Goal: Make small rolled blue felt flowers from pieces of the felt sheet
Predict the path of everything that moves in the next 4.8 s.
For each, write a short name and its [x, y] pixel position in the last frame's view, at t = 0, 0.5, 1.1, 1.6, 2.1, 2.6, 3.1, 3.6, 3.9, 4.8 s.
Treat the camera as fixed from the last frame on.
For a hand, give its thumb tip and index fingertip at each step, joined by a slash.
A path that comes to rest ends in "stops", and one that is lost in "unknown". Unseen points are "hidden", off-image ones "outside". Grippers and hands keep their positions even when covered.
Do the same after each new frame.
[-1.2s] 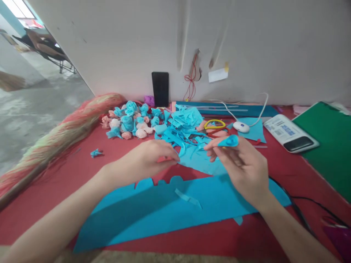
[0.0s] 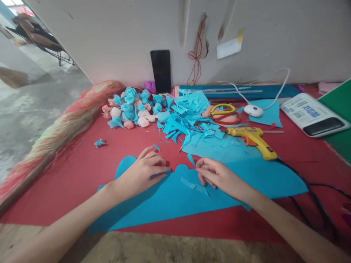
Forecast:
rolled blue felt flower: [191, 159] [191, 159] [191, 159] [191, 159] [181, 195] stops
left hand: [166, 174]/[172, 173] [166, 174]/[172, 171] [165, 175]/[171, 175] [165, 170]/[169, 169] [167, 169]/[169, 169] [167, 170]/[168, 171] [166, 172]/[169, 171] [166, 170]/[170, 170] [166, 169]/[169, 170] [165, 165]/[166, 167]
right hand: [194, 167]/[196, 172] [194, 167]/[196, 173] [194, 167]/[196, 173] [196, 167]/[197, 172] [187, 192]/[181, 194] [187, 193]/[181, 192] stops

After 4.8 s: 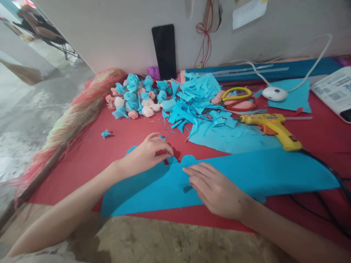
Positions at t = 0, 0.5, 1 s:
rolled blue felt flower: [186, 186] [190, 184] [256, 147]
small blue felt petal piece: [172, 161] [172, 154] [222, 136]
left hand: [170, 155]/[172, 157] [171, 149]/[171, 150] [212, 127]/[227, 125]
right hand: [195, 185]/[187, 181] [197, 180]/[191, 182] [238, 145]/[236, 154]

